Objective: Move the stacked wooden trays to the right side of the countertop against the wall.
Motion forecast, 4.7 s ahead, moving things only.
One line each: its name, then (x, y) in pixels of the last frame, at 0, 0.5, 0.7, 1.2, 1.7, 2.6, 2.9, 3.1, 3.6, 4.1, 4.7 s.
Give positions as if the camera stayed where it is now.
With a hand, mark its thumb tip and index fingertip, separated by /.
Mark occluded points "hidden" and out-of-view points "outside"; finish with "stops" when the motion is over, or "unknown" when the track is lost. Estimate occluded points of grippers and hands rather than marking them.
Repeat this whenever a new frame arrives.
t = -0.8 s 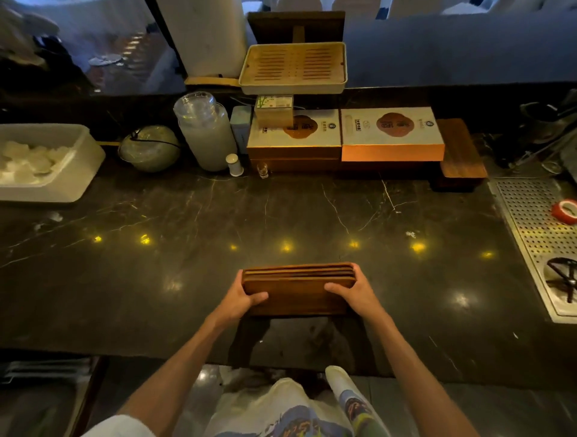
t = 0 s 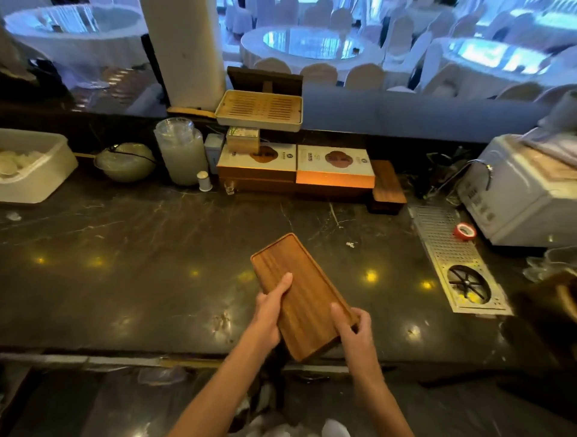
stack of rectangular wooden trays: (303, 296) (373, 336) (402, 295) (428, 208) (401, 170) (388, 172) (389, 172) (388, 172) (389, 171) (391, 168) (395, 167)
left hand: (295, 277)/(283, 283) (367, 300)/(383, 316) (394, 269)/(404, 286) (428, 192)/(401, 192) (392, 178)/(376, 185) (381, 186)/(378, 191) (378, 184)/(378, 190) (379, 184)/(378, 190) (379, 183)/(381, 188) (384, 179)/(389, 183) (390, 206)/(388, 184)
right hand: (333, 303)/(341, 303) (388, 264)/(363, 262) (408, 220)/(396, 208) (432, 206)/(440, 192) (401, 169)/(409, 166) (388, 168)/(392, 166) (394, 164)/(392, 166) (395, 161)/(392, 165) (409, 181)/(394, 185) (407, 178)/(395, 183) (404, 206)/(402, 185)

